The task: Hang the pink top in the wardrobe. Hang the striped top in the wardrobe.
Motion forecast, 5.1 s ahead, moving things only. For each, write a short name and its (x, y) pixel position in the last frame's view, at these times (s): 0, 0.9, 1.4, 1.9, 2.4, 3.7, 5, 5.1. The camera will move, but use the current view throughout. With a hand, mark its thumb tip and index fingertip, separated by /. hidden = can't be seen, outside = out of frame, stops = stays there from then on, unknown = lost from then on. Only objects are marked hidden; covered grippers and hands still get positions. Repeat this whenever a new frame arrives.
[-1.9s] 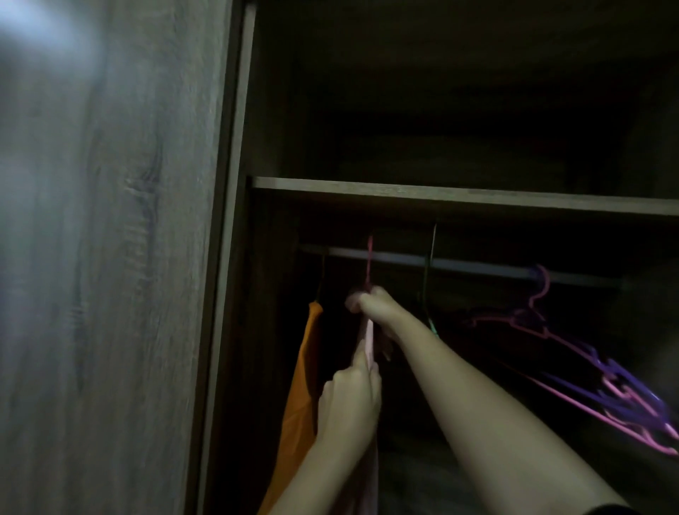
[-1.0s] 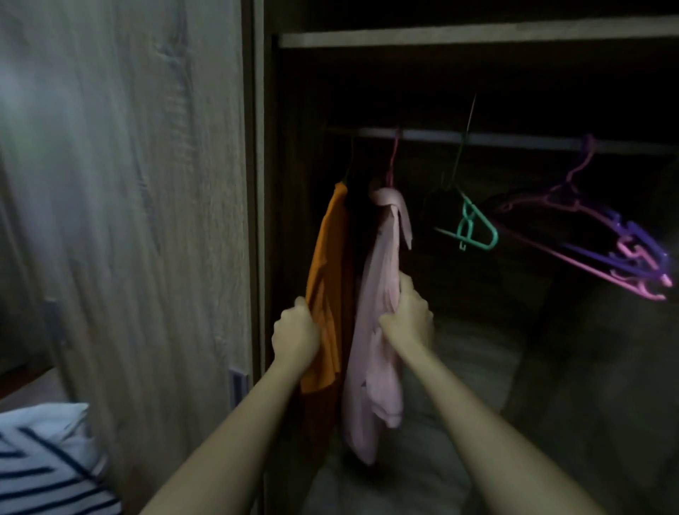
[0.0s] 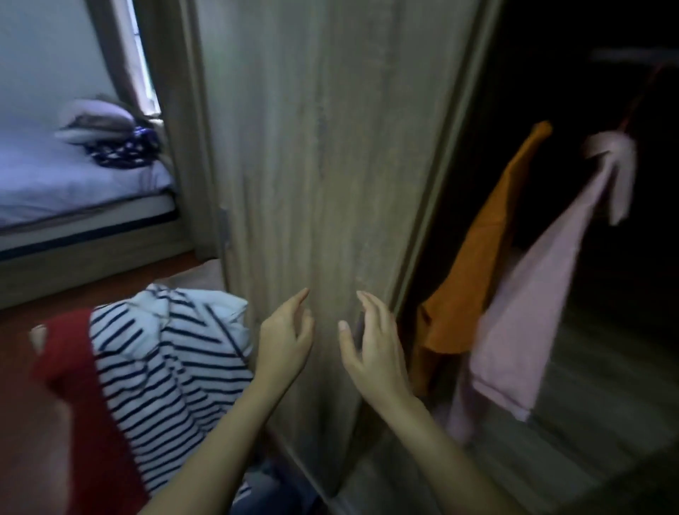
white striped polo top: (170, 377) (121, 376) (7, 303) (166, 356) (322, 477) (294, 437) outside outside
left hand: (306, 310)/(302, 289) (89, 318)/(89, 312) (80, 290)/(72, 279) (233, 267)/(230, 265) (422, 228)/(443, 198) (298, 256)/(312, 247) outside outside
right hand: (342, 320)/(355, 291) (134, 300)/(147, 292) (151, 170)/(124, 168) (383, 129)/(374, 113) (448, 326)/(502, 260) (548, 379)/(518, 354) outside outside

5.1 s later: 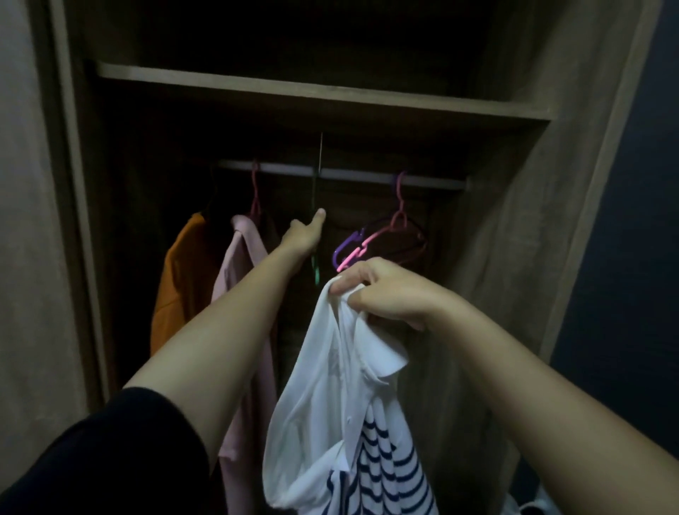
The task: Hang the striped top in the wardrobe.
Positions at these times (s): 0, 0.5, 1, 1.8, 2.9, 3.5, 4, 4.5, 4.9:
white striped polo top: (350, 425) (339, 418) (281, 476) outside outside outside outside outside outside
green hanger: (315, 244) (310, 225) (152, 296) (65, 476) (15, 494) (230, 428) (298, 460) (277, 394) (177, 363)
left hand: (321, 209)/(301, 227) (314, 207)/(315, 207) (122, 301)/(122, 303) (39, 498)/(72, 465) outside/(12, 468) outside (193, 483)/(209, 430) (193, 431)/(196, 388) (97, 404)/(89, 407)
right hand: (355, 299)/(326, 292) (366, 297)/(338, 283) (314, 319)/(299, 303) (229, 379)/(188, 356) (150, 397)/(190, 401) (309, 369)/(345, 397) (355, 413)/(385, 422) (343, 365)/(368, 386) (402, 379)/(421, 353)

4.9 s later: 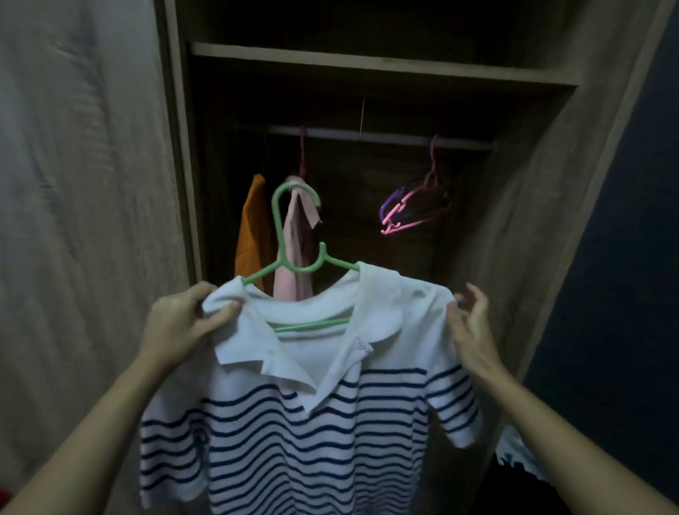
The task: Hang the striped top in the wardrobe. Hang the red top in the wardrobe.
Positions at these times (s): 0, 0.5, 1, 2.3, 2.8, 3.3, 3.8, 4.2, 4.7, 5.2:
white striped polo top: (313, 414) (300, 401) (293, 396) (272, 425) (321, 347) (336, 253) (343, 282) (345, 294) stops
green hanger: (289, 278) (231, 274) (279, 260) (323, 275) (336, 200) (338, 146) (341, 167) stops
left hand: (237, 305)/(227, 310) (187, 305)/(171, 318) (224, 284)/(227, 277) (279, 303)/(261, 318) (334, 269)/(331, 228) (346, 197)/(345, 169) (367, 214)/(351, 186) (273, 222)/(254, 200) outside outside
right hand: (444, 297)/(455, 283) (445, 284)/(442, 289) (393, 281)/(397, 292) (315, 258)/(303, 282) (325, 205)/(322, 210) (332, 161)/(330, 169) (339, 175)/(341, 178) (284, 165)/(278, 149) outside outside

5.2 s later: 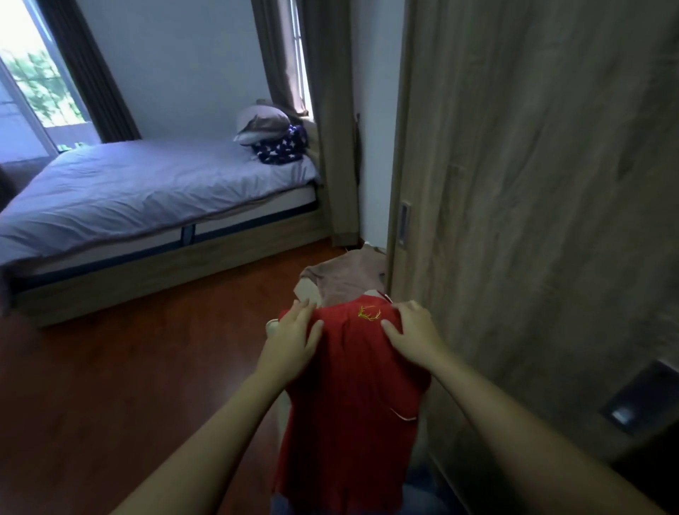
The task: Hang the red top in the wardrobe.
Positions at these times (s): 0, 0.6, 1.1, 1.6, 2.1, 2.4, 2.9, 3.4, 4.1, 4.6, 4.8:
red polo with gold logo: (350, 398) (343, 391) (356, 368) (514, 451) outside hidden outside outside hidden hidden hidden
left hand: (325, 318)/(313, 299) (336, 343)/(319, 300) (305, 290)/(296, 265) (553, 280)/(575, 246) unknown
right hand: (382, 323)/(392, 309) (378, 305)/(377, 309) (449, 219)/(430, 228) outside unknown

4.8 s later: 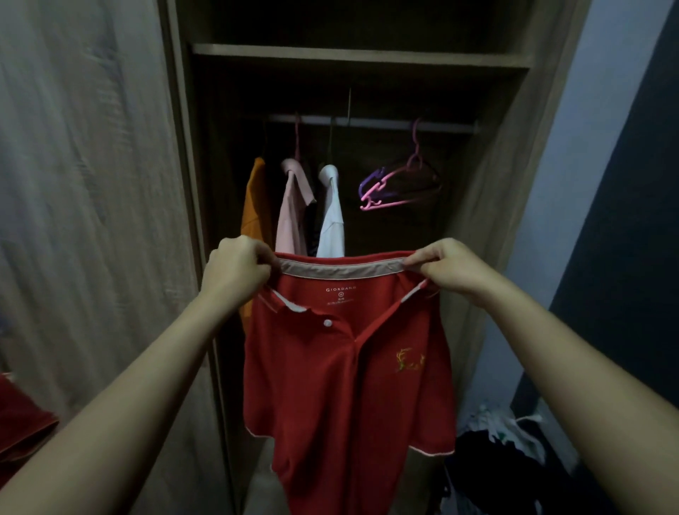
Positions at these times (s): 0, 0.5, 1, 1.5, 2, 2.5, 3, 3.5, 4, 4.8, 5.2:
red polo with gold logo: (345, 382) (387, 343) (394, 305) (375, 299) (366, 342) (341, 396) (305, 401) (268, 396) (307, 386) (258, 393) (223, 396)
purple hanger: (378, 179) (378, 179) (381, 176) (358, 174) (336, 168) (244, 262) (218, 303) (228, 286) (230, 237) (282, 292) (251, 261)
left hand: (260, 266)/(282, 263) (345, 176)/(349, 175) (382, 164)/(371, 168) (362, 162)/(360, 162) (305, 179)/(298, 181) (166, 282)/(159, 314) (134, 312)/(125, 340) (147, 294)/(153, 309) (259, 361)/(262, 340) (163, 320)/(196, 308) (201, 285)/(198, 261)
right hand: (411, 267)/(398, 264) (411, 239)/(388, 239) (426, 212)/(407, 208) (414, 225)/(395, 220) (393, 256)/(378, 259) (362, 282)/(361, 282) (315, 289)/(310, 277) (250, 253)/(286, 261) (256, 197)/(293, 225) (296, 283)/(333, 291) (281, 247)/(299, 254)

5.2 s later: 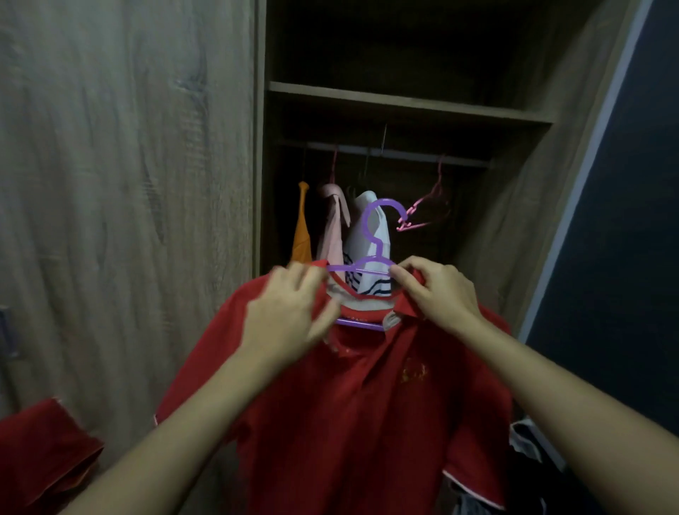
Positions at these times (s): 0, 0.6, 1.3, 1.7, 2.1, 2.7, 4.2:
red polo with gold logo: (355, 398) (337, 384) (333, 376) (340, 381) (356, 394) (417, 318) (429, 268)
purple hanger: (371, 278) (359, 264) (330, 257) (357, 262) (378, 274) (425, 233) (423, 162)
left hand: (338, 299)/(324, 278) (280, 269)/(269, 284) (256, 266)/(250, 275) (274, 276)/(281, 258) (340, 309)/(334, 301) (417, 251)/(409, 253) (370, 185)/(361, 177)
right hand: (390, 266)/(395, 272) (430, 263)/(421, 273) (438, 258)/(427, 264) (424, 262)/(412, 258) (434, 260)/(422, 258) (448, 220)/(461, 209) (408, 194)/(406, 177)

